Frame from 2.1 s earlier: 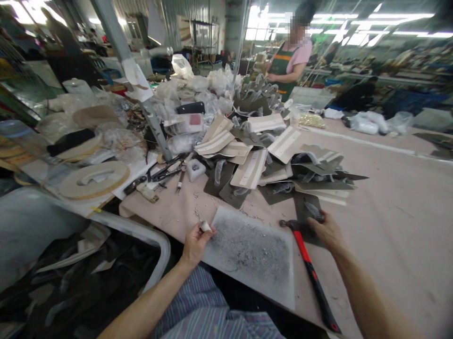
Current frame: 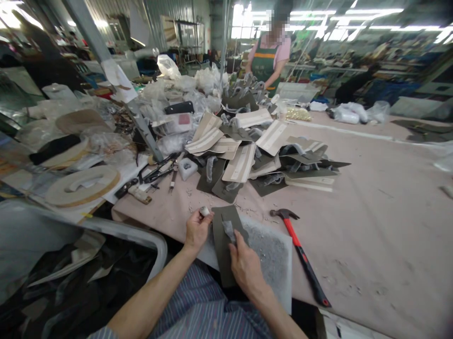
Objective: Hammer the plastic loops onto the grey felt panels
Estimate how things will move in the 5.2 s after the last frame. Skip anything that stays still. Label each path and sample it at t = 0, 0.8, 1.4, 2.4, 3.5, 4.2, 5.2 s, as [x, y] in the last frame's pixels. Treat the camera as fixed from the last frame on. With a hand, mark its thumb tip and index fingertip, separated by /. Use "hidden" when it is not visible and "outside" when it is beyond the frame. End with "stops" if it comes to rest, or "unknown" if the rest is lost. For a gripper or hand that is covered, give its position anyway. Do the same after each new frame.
red and black claw hammer: [300, 250] [300, 250] [300, 248] hidden [264, 231] [326, 264] [319, 258]
small metal punch: [205, 213] [230, 208] [233, 209] [236, 214] [230, 203] [232, 209] [220, 195]
grey felt panel with loop: [229, 245] [233, 248] [234, 249] [232, 249] [233, 251] [234, 250] [233, 254]
left hand: [212, 214]/[211, 213] [237, 211]/[236, 208] [237, 213]/[238, 212] [237, 219]/[241, 216] [238, 210]/[235, 208] [238, 214]/[235, 211] [229, 199]/[226, 196]
right hand: [236, 244]/[235, 231] [237, 243]/[237, 235] [297, 244]/[297, 247] unknown

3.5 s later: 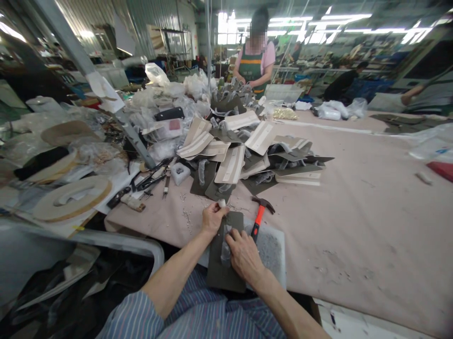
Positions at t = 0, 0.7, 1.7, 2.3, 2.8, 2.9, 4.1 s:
red and black claw hammer: [256, 229] [314, 255] [306, 249] [306, 249] [311, 249] [308, 247] [268, 239]
small metal punch: [222, 204] [224, 210] [211, 197] [220, 210] [223, 210] [223, 211] [227, 217]
left hand: [229, 210]/[227, 208] [230, 214]/[227, 211] [219, 200]/[216, 198] [225, 213]/[225, 211] [227, 214]/[228, 213] [228, 215]/[228, 213] [228, 221]/[231, 220]
right hand: [235, 246]/[227, 240] [313, 260]/[311, 251] [227, 237]/[236, 227] [237, 239]/[242, 229] [307, 248]/[312, 249] [304, 245]/[307, 249] [263, 240]/[267, 249]

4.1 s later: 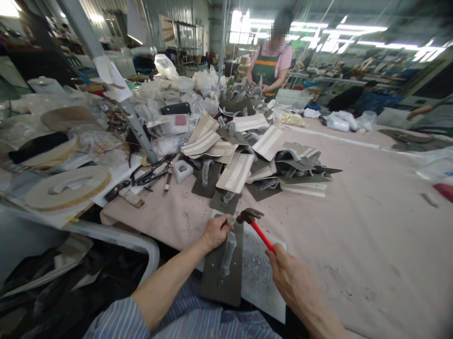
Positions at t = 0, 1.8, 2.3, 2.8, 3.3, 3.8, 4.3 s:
red and black claw hammer: [273, 250] [303, 266] stops
small metal punch: [230, 221] [203, 223] [205, 224] [206, 224] [192, 220] [179, 211] [215, 203]
translucent white punching board: [250, 265] [250, 265] [250, 265] [250, 265] [228, 248] [209, 235] [198, 231]
grey felt panel with loop: [224, 261] hidden [232, 226] [186, 245] [126, 270] stops
left hand: [231, 226]/[234, 225] [207, 228]/[208, 226] [211, 233]/[212, 229] [211, 229]/[212, 225] [198, 223]/[197, 220] [186, 214]/[184, 211] [223, 206]/[220, 205]

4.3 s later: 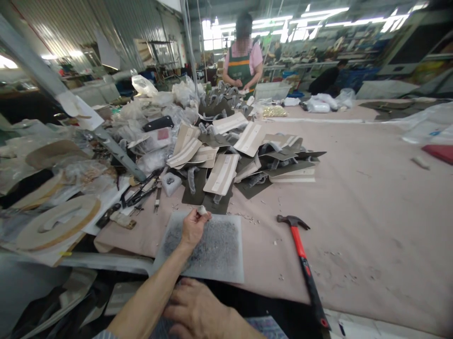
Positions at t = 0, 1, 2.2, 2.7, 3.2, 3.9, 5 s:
red and black claw hammer: [303, 261] [303, 261] [301, 260] [292, 234] [310, 227] [285, 260] [285, 260]
small metal punch: [202, 211] [200, 213] [227, 218] [231, 221] [232, 222] [231, 223] [214, 215]
grey felt panel with loop: [222, 174] [228, 234] [232, 262] [232, 262] [231, 263] [230, 264] [226, 260]
left hand: [209, 213]/[208, 212] [206, 214]/[205, 213] [234, 221]/[231, 218] [233, 227]/[236, 225] [233, 228]/[236, 226] [235, 230]/[236, 226] [222, 220]/[219, 217]
right hand: [171, 324]/[162, 312] [246, 219]/[236, 208] [298, 255]/[300, 255] [281, 231]/[282, 243] [290, 224]/[290, 231] [240, 244]/[242, 237] [224, 255]/[218, 256]

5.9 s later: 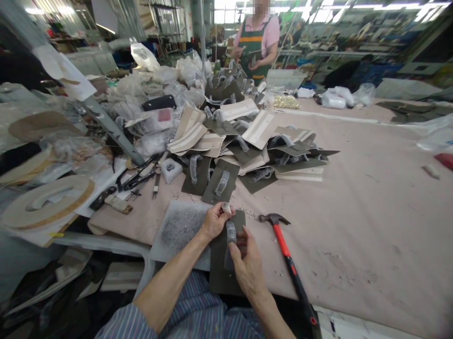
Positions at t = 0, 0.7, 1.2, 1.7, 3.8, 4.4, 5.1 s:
red and black claw hammer: [287, 257] [284, 256] [286, 227] [311, 226] [285, 254] [285, 254] [293, 257]
small metal punch: [226, 208] [228, 210] [230, 211] [231, 212] [210, 211] [227, 204] [232, 209]
grey felt panel with loop: [221, 183] [221, 183] [221, 183] [221, 183] hidden [230, 254] [231, 255]
left hand: [233, 212]/[230, 209] [232, 213]/[231, 211] [233, 218]/[234, 213] [233, 219]/[235, 215] [215, 214]/[215, 214] [234, 209]/[231, 205] [238, 215]/[236, 213]
right hand: [236, 244]/[243, 227] [280, 256]/[281, 256] [275, 226]/[279, 237] [298, 222]/[294, 229] unknown

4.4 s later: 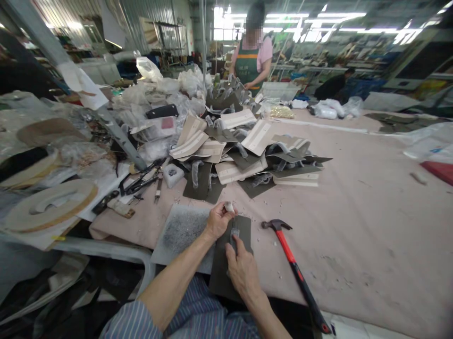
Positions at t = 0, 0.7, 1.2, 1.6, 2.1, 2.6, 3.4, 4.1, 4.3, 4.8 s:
red and black claw hammer: [292, 264] [292, 259] [292, 248] [307, 217] [286, 252] [285, 264] [285, 264] [284, 259] [285, 260] [283, 243]
small metal punch: [229, 207] [233, 212] [237, 217] [238, 218] [238, 218] [236, 217] [225, 211] [229, 217] [231, 219] [232, 220]
left hand: [235, 212]/[232, 208] [239, 218]/[237, 216] [237, 223]/[241, 221] [237, 224]/[241, 222] [237, 225]/[241, 223] [239, 222]/[239, 217] [233, 217]/[231, 214] [234, 223]/[234, 221] [233, 225]/[236, 222] [232, 227]/[236, 226]
right hand: [230, 244]/[232, 236] [289, 258]/[292, 262] [286, 244]/[285, 252] [298, 222]/[304, 234] [279, 253]/[281, 263] [237, 260]/[228, 255] [230, 239]/[239, 229] [266, 243]/[272, 238] [283, 256]/[287, 255] [273, 242]/[276, 252]

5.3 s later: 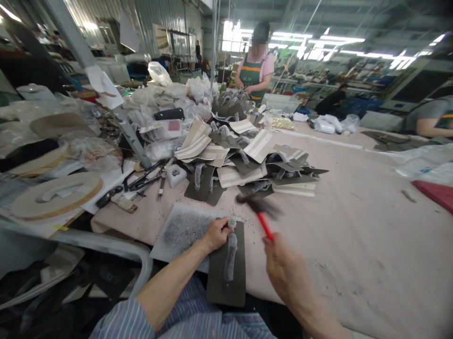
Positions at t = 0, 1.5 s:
small metal punch: [231, 224] [209, 215]
grey felt panel with loop: [226, 263] [228, 251]
left hand: [231, 229]/[236, 227] [215, 221]/[215, 216]

